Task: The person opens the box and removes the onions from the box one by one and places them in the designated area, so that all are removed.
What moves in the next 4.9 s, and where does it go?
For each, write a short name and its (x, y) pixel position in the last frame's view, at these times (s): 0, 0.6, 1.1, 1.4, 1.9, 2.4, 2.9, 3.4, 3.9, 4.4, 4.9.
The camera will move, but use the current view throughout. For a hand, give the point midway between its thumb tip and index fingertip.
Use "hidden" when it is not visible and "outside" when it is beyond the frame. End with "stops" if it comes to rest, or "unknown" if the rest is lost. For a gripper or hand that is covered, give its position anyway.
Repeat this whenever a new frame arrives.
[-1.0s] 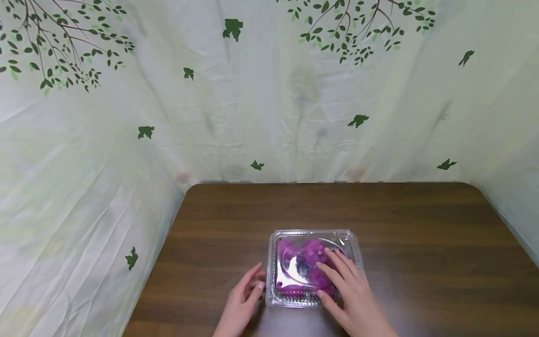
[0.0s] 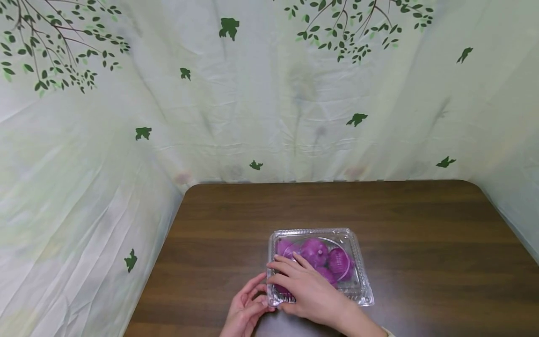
left hand: (260, 286) (262, 288) (264, 289) (264, 287) (263, 285) (263, 284) (264, 279) (266, 278) stops
right hand: (265, 295) (265, 300) (263, 304) (264, 301) (264, 298) (263, 298) (263, 292) (266, 282) (300, 279) (333, 278) (345, 275)

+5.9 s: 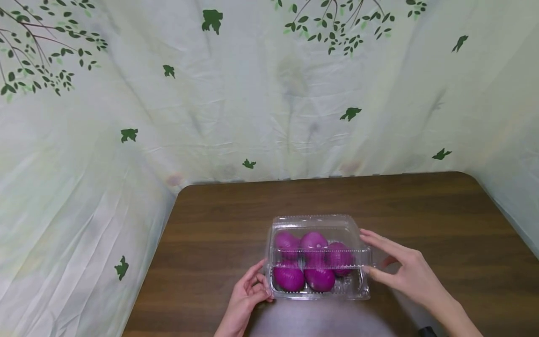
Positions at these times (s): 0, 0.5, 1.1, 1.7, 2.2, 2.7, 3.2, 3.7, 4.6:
clear plastic clamshell box: (317, 256) (315, 253) (315, 246) (315, 242) stops
left hand: (262, 276) (262, 275) (266, 264) (276, 262) stops
right hand: (355, 253) (355, 220) (353, 208) (347, 203) (339, 200) (337, 204) (339, 206) (344, 220) (327, 259)

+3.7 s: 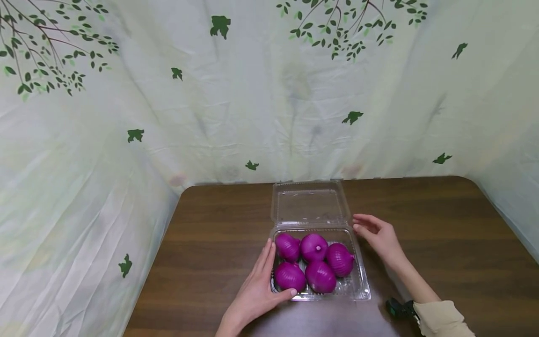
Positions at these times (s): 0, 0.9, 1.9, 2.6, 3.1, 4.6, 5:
purple onion: (339, 259) (339, 259) (340, 256) (359, 243) (373, 234) (376, 238) (375, 238)
right hand: (346, 221) (329, 260) (329, 257) (346, 245) (361, 233) stops

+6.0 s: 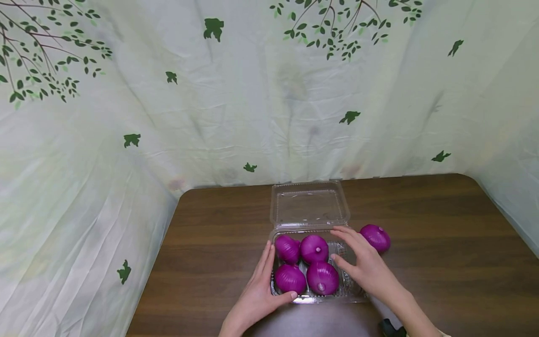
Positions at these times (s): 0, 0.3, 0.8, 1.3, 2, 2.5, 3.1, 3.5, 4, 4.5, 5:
purple onion: (314, 249) (314, 249) (314, 249) (313, 249) (312, 249) (313, 245) (318, 243) (326, 242) (336, 240) (357, 238) (386, 232)
right hand: (323, 245) (314, 246) (305, 245) (299, 248) (300, 249) (300, 244) (305, 242) (312, 241) (324, 241) (344, 237) (373, 231)

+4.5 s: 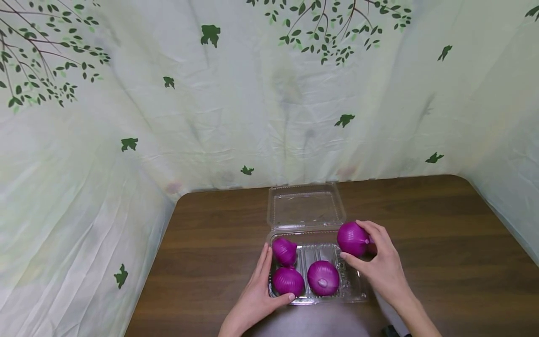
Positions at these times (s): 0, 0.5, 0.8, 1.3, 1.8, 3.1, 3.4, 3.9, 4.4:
purple onion: (353, 239) (381, 232) (395, 231) (409, 234) (405, 238) (401, 240) stops
right hand: (340, 238) (368, 232) (383, 232) (396, 232) (393, 235) (389, 236) (374, 242) (347, 256) (321, 271)

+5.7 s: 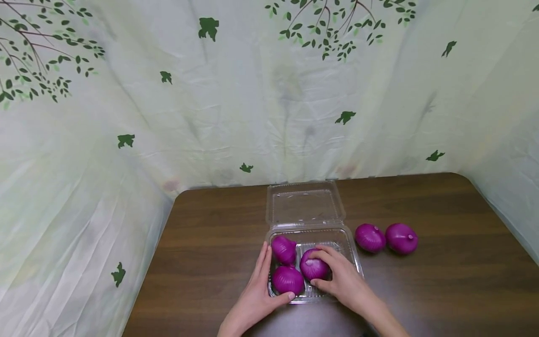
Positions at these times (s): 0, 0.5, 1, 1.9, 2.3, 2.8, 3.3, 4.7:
purple onion: (315, 265) (316, 262) (323, 252) (350, 248) (370, 246) (399, 246) (425, 245) (436, 242)
right hand: (301, 270) (302, 265) (313, 252) (339, 248) (360, 246) (389, 245) (409, 242) (422, 240)

